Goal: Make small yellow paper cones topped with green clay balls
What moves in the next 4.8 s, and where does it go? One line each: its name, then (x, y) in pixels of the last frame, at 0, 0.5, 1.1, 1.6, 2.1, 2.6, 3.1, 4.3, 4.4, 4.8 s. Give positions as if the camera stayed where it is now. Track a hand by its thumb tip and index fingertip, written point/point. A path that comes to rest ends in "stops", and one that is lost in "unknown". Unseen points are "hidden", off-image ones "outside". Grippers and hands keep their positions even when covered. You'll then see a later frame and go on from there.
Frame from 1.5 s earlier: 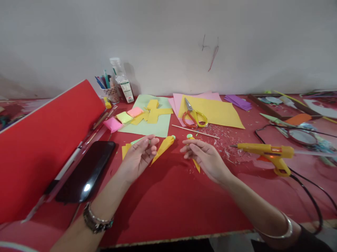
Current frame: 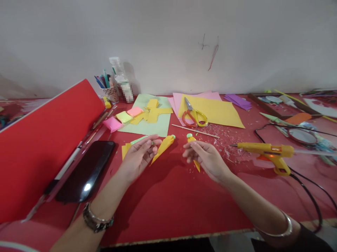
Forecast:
left hand: (154, 139)/(156, 139) (151, 135)/(146, 152) (155, 141)/(152, 144) (148, 136)/(147, 145) (149, 137)/(148, 145) (150, 138)/(151, 142) (150, 138)/(151, 142) (163, 149)/(159, 147) (163, 151)/(157, 147) (162, 154)/(160, 156)
right hand: (191, 141)/(186, 149) (187, 146)/(183, 144) (190, 144)/(185, 145) (188, 146)/(183, 142) (188, 145)/(185, 148) (186, 148)/(185, 147) (188, 144)/(185, 140) (186, 148)/(185, 147) (186, 149)/(186, 148) (187, 144)/(188, 145)

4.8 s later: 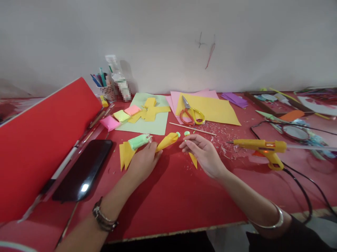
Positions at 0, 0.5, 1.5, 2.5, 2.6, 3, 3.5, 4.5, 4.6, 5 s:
layered yellow paper cone with green clay top: (167, 141) (175, 145) (172, 153) (170, 150) (170, 150) (167, 146) (165, 149) (160, 145) (163, 146) (167, 147)
left hand: (160, 152)/(158, 153) (164, 158)/(168, 152) (175, 163)/(170, 159) (173, 159)/(169, 154) (173, 159)/(169, 154) (172, 155)/(173, 152) (170, 155)/(177, 151) (169, 156)/(171, 151) (170, 157)/(172, 154) (173, 158)/(173, 156)
right hand: (185, 141)/(185, 142) (191, 141)/(191, 141) (189, 146)/(187, 147) (176, 159)/(174, 158) (176, 159)/(174, 158) (187, 147)/(181, 147) (174, 162)/(168, 160) (178, 157)/(176, 156) (178, 156)/(177, 153) (182, 151)/(182, 147)

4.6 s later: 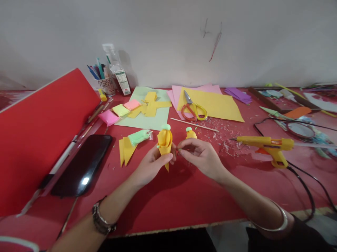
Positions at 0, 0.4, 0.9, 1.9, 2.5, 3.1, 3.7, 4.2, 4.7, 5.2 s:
layered yellow paper cone with green clay top: (165, 143) (170, 144) (171, 145) (175, 148) (175, 148) (174, 148) (170, 147) (179, 147) (180, 154) (172, 161)
left hand: (172, 154)/(174, 150) (175, 154)/(175, 153) (176, 153)/(174, 158) (179, 157)/(181, 149) (179, 158)/(182, 150) (180, 156)/(178, 160) (173, 149)/(174, 164) (180, 156)/(186, 163) (173, 157)/(173, 158) unknown
right hand: (180, 152)/(179, 150) (184, 148)/(184, 144) (186, 146)/(186, 144) (186, 146)/(187, 145) (186, 146)/(184, 146) (186, 147)/(185, 145) (186, 146)/(185, 139) (177, 155)/(176, 148) (179, 162)/(175, 149) (178, 161)/(175, 151)

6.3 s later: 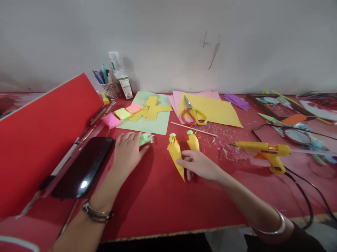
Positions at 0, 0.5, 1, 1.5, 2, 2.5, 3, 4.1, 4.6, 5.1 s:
layered yellow paper cone with green clay top: (176, 153) (182, 145) stops
plastic packet of green clay: (144, 139) (162, 147) (165, 151) (160, 145) (153, 144) (153, 145) (154, 145) (155, 145) (155, 145) (150, 146)
left hand: (147, 144)/(143, 137) (166, 150)/(162, 140) (168, 154)/(167, 145) (163, 148)/(161, 138) (153, 147)/(151, 139) (151, 149)/(150, 143) (152, 150)/(151, 142) (155, 150)/(158, 141) (156, 151)/(159, 141) (160, 150)/(164, 144)
right hand: (176, 162)/(183, 165) (183, 150)/(182, 145) (184, 150)/(183, 152) (188, 147)/(183, 143) (178, 165)/(180, 168) (189, 143)/(191, 147) (187, 144)/(190, 150) (189, 143)/(187, 144) (187, 146)/(185, 146) (183, 150)/(183, 154)

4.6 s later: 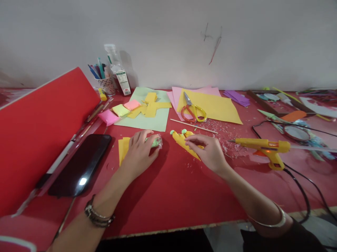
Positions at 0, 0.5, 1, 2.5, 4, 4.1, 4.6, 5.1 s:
layered yellow paper cone with green clay top: (181, 141) (181, 141) (178, 141) (164, 146) (175, 151) (175, 151) (167, 145) (165, 163)
slim yellow paper cone with green clay top: (190, 134) (190, 134) (198, 136) stops
left hand: (156, 148)/(158, 138) (160, 147)/(164, 141) (169, 159)/(172, 160) (171, 154)/(168, 157) (178, 162)/(174, 168) (178, 162)/(175, 168) (174, 155)/(172, 158) (178, 164)/(175, 160)
right hand: (187, 143)/(184, 142) (182, 147)/(183, 151) (181, 148)/(183, 153) (186, 143)/(183, 141) (188, 147)/(184, 147) (188, 147)/(185, 147) (194, 140)/(190, 139) (177, 161)/(173, 153)

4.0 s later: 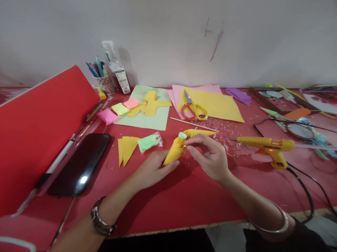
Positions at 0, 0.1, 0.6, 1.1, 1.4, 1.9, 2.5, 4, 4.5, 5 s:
layered yellow paper cone with green clay top: (175, 150) (175, 150) (167, 144) (164, 163) (167, 160) (170, 150) (183, 138) (232, 82) hidden hidden
left hand: (178, 161)/(175, 167) (178, 161)/(175, 167) (174, 154)/(173, 157) (178, 164)/(176, 160) (176, 158)/(176, 157) (177, 157)/(176, 162) (181, 162)/(183, 169) unknown
right hand: (188, 146)/(185, 146) (188, 146)/(185, 147) (194, 139)/(190, 138) (177, 160)/(174, 152) (173, 167)/(171, 148) (169, 164)/(167, 157) (181, 150)/(176, 153) (225, 89)/(228, 89) unknown

